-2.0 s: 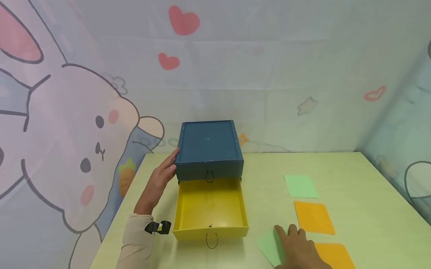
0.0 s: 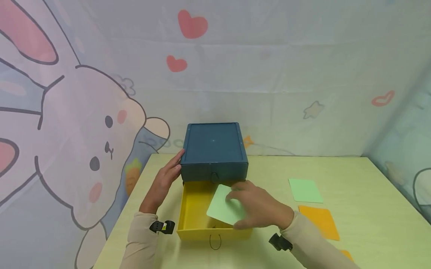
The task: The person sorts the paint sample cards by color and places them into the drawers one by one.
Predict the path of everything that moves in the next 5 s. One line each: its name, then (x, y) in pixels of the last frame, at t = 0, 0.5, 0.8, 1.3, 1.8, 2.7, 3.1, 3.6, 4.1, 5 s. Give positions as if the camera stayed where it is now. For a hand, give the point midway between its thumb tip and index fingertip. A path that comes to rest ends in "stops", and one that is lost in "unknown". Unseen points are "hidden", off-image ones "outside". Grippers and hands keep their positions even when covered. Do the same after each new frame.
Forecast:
light green paint sample card: (227, 205) (217, 205) (217, 206) (217, 207) (221, 208) stops
light green paint sample card: (306, 191) (306, 191) (306, 191) (306, 191) (306, 191) (305, 189) (303, 190) (303, 187) (303, 188) (275, 179)
right hand: (230, 209) (220, 208) (219, 210) (218, 209) (235, 195) (293, 186) (293, 184) (292, 184) (292, 187) (271, 184)

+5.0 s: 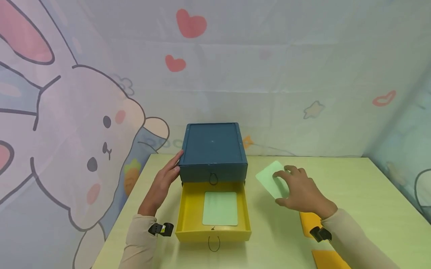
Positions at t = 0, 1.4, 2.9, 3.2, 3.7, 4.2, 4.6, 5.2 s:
light green paint sample card: (275, 180) (216, 208) (213, 210) (218, 207) stops
right hand: (271, 186) (220, 208) (214, 204) (211, 198) (200, 238) (204, 254) (207, 253) (210, 242)

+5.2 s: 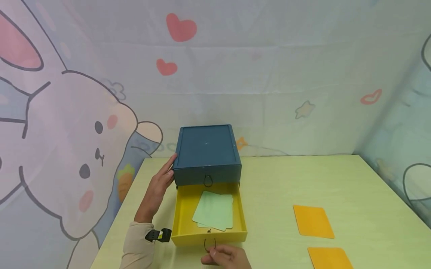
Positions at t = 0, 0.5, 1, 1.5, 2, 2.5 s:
yellow drawer with loop handle: (209, 238) (209, 236) (209, 227) (209, 213) (209, 201) (208, 193)
right hand: (206, 243) (207, 241) (207, 231) (207, 215) (207, 202) (207, 194)

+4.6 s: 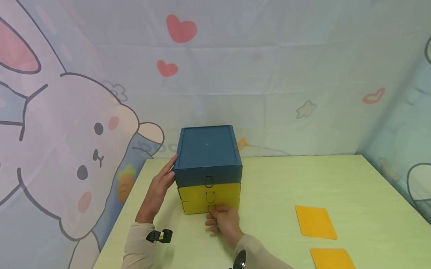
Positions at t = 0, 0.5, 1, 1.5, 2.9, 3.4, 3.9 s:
yellow drawer with loop handle: (210, 207) (211, 213) (210, 224) (210, 237) (211, 254) stops
right hand: (210, 206) (211, 212) (210, 225) (210, 239) outside (267, 209) (289, 206)

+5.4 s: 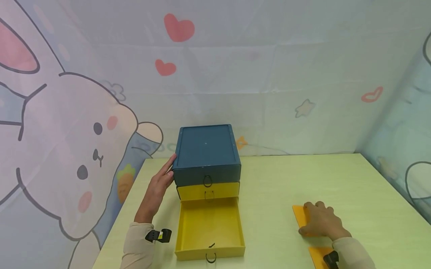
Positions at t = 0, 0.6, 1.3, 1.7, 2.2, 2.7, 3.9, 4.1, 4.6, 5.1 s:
orange paint sample card: (312, 221) (310, 220) (302, 216) (291, 211) (269, 214) (243, 224) (215, 222) stops
right hand: (294, 213) (295, 212) (289, 210) (280, 208) (259, 209) (237, 219) (210, 221) (209, 223) stops

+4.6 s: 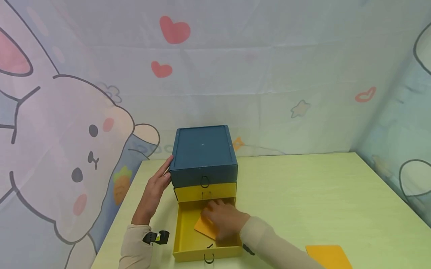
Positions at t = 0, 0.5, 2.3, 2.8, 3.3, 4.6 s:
orange paint sample card: (329, 258) (329, 258) hidden (323, 259) (315, 257) (236, 226)

